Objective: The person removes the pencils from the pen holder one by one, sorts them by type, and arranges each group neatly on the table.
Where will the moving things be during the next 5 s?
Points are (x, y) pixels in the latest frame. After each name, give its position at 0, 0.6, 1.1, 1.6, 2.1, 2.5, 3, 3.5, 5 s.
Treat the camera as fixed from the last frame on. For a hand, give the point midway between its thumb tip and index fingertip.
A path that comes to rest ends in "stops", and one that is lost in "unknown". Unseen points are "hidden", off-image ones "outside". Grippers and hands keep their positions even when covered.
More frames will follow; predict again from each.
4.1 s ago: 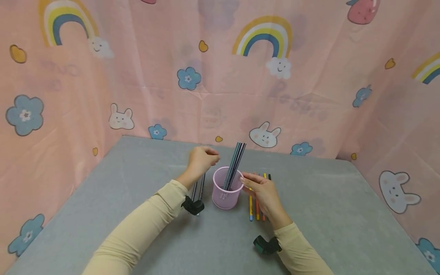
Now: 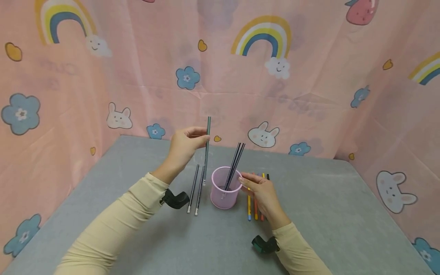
green striped pencil: (207, 150) (192, 163) (191, 175) (190, 182) (189, 185) (190, 186) (190, 182) stops
left hand: (217, 134) (202, 144) (201, 158) (200, 164) (198, 168) (198, 171) (198, 168) (223, 152) (242, 155)

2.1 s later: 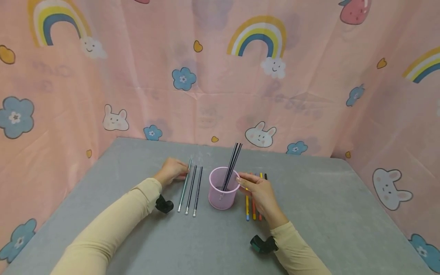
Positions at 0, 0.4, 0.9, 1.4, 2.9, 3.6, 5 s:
dark striped pencil: (230, 167) (230, 167) (230, 167) (230, 167) (230, 166) (228, 164) (211, 144)
left hand: (196, 169) (196, 172) (195, 169) (220, 152) (239, 155) (238, 152) (218, 126)

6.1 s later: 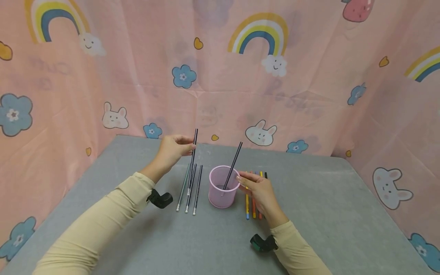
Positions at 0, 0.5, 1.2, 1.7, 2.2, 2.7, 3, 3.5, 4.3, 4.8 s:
dark striped pencil: (192, 162) (185, 168) (180, 175) (179, 182) (178, 185) (178, 186) (178, 186) (180, 182) stops
left hand: (202, 143) (196, 149) (192, 157) (190, 165) (189, 168) (189, 170) (188, 171) (196, 159) (230, 157) (237, 160)

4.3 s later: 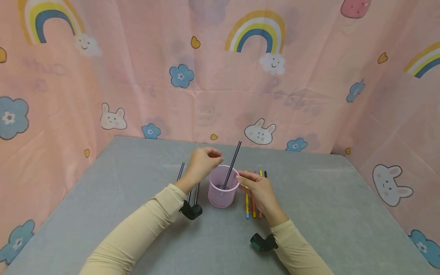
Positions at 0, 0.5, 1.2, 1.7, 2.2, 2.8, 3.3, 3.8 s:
dark striped pencil: (232, 166) (232, 166) (232, 166) (232, 166) (229, 162) (215, 142) (200, 137) (186, 144)
left hand: (229, 157) (236, 160) (239, 161) (240, 162) (236, 155) (222, 135) (207, 127) (193, 133)

